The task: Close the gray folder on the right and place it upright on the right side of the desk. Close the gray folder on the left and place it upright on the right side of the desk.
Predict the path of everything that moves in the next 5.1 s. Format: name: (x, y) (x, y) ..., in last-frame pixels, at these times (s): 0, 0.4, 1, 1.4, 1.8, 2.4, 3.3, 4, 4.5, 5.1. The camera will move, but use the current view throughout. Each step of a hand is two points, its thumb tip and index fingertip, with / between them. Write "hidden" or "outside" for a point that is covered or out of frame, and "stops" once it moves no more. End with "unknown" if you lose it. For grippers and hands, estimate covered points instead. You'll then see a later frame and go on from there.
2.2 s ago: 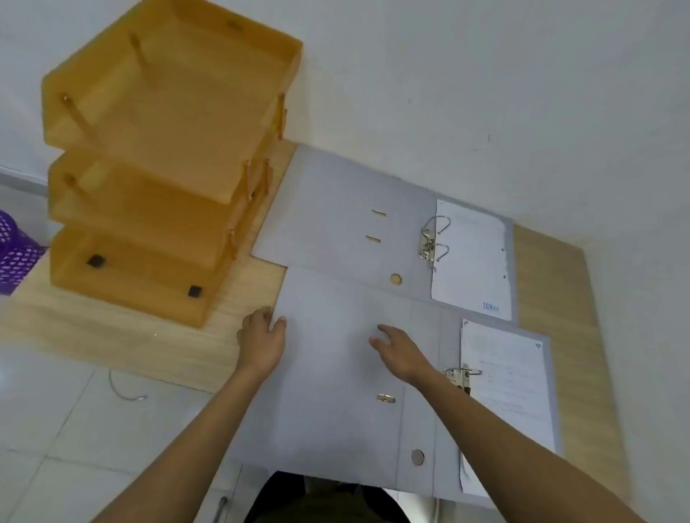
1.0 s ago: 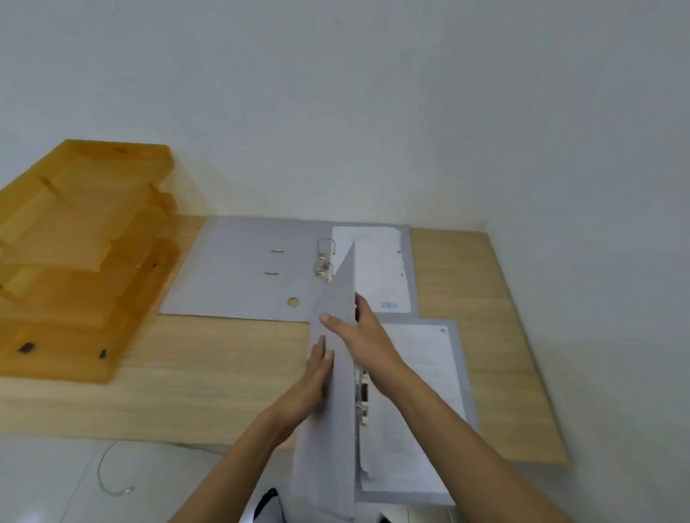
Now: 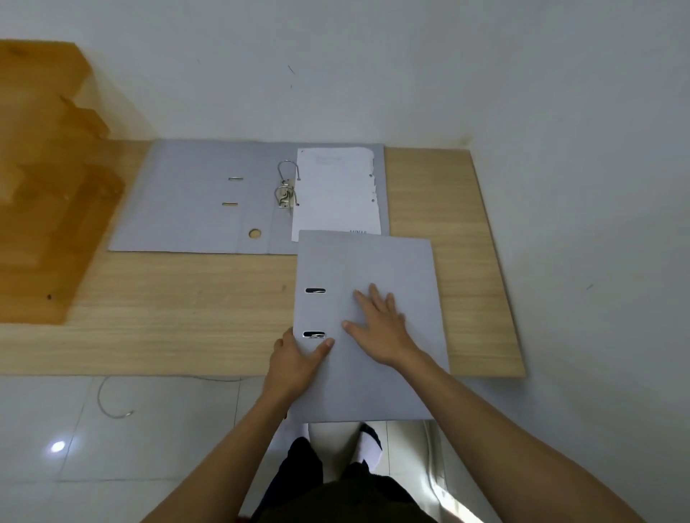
gray lever arch folder: (369, 326) (376, 335) (387, 342) (383, 338) (394, 314) (442, 221) (501, 172) (501, 152) (515, 147) (534, 138)
left hand: (334, 335)/(305, 331) (310, 305)/(306, 293) (338, 318)/(328, 299) (318, 266)/(345, 288) (374, 263)/(394, 270) (442, 261)/(442, 211) (527, 203)/(502, 143) (531, 178)/(503, 129) (509, 178)/(494, 155) (283, 197)/(283, 190)
right hand: (345, 321)/(356, 290) (334, 320)/(339, 287) (348, 304)/(360, 287) (365, 284)/(378, 277) (385, 235)/(394, 231) (449, 204)/(475, 163) (563, 166)/(547, 167) (541, 191)/(545, 171) (538, 189)/(552, 170) (345, 207)/(347, 191)

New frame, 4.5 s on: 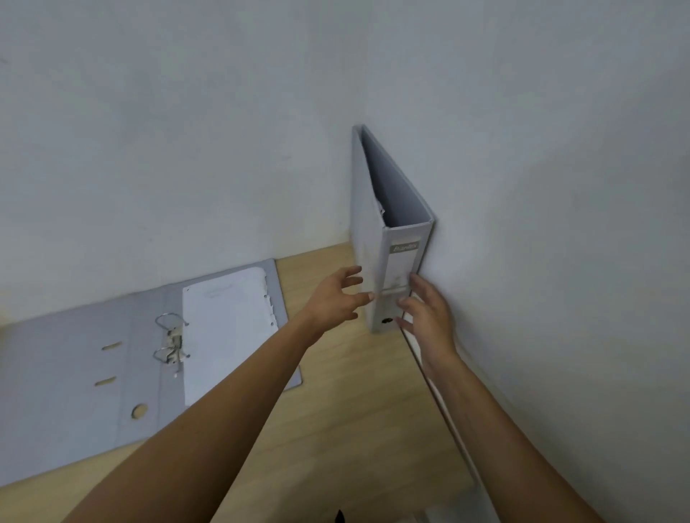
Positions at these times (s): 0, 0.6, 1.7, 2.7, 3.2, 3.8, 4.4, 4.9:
gray lever arch folder: (388, 235) (403, 224) stops
gray lever arch folder: (140, 361) (140, 361) (202, 356) (206, 355) (229, 370) (262, 356) (294, 376) (293, 384)
left hand: (373, 296)/(358, 269) (139, 389)/(145, 370) outside outside outside/(23, 348) (175, 388)/(154, 368) (217, 398)/(187, 386) (207, 385)/(209, 397)
right hand: (403, 300)/(411, 274) (216, 375)/(218, 352) (92, 468)/(106, 436) outside outside/(19, 349) (231, 331)/(235, 306) (254, 381)/(260, 333) (251, 386)/(269, 355)

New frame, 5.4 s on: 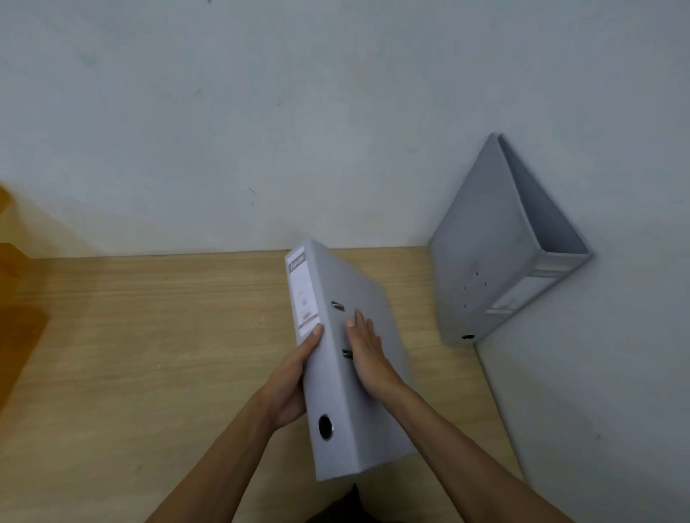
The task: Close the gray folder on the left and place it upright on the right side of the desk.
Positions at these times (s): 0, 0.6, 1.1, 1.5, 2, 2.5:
gray lever arch folder: (350, 361) (416, 285) (454, 281) (462, 255) (463, 248) (466, 249)
left hand: (325, 328)/(346, 331) (418, 328)/(390, 257) (448, 351)/(420, 271) (467, 319)/(430, 248) (463, 310)/(430, 247) (463, 310)/(433, 253)
right hand: (348, 318)/(359, 308) (421, 300)/(434, 263) (468, 333)/(472, 304) (492, 306)/(490, 298) (489, 297)/(484, 304) (487, 295)/(484, 305)

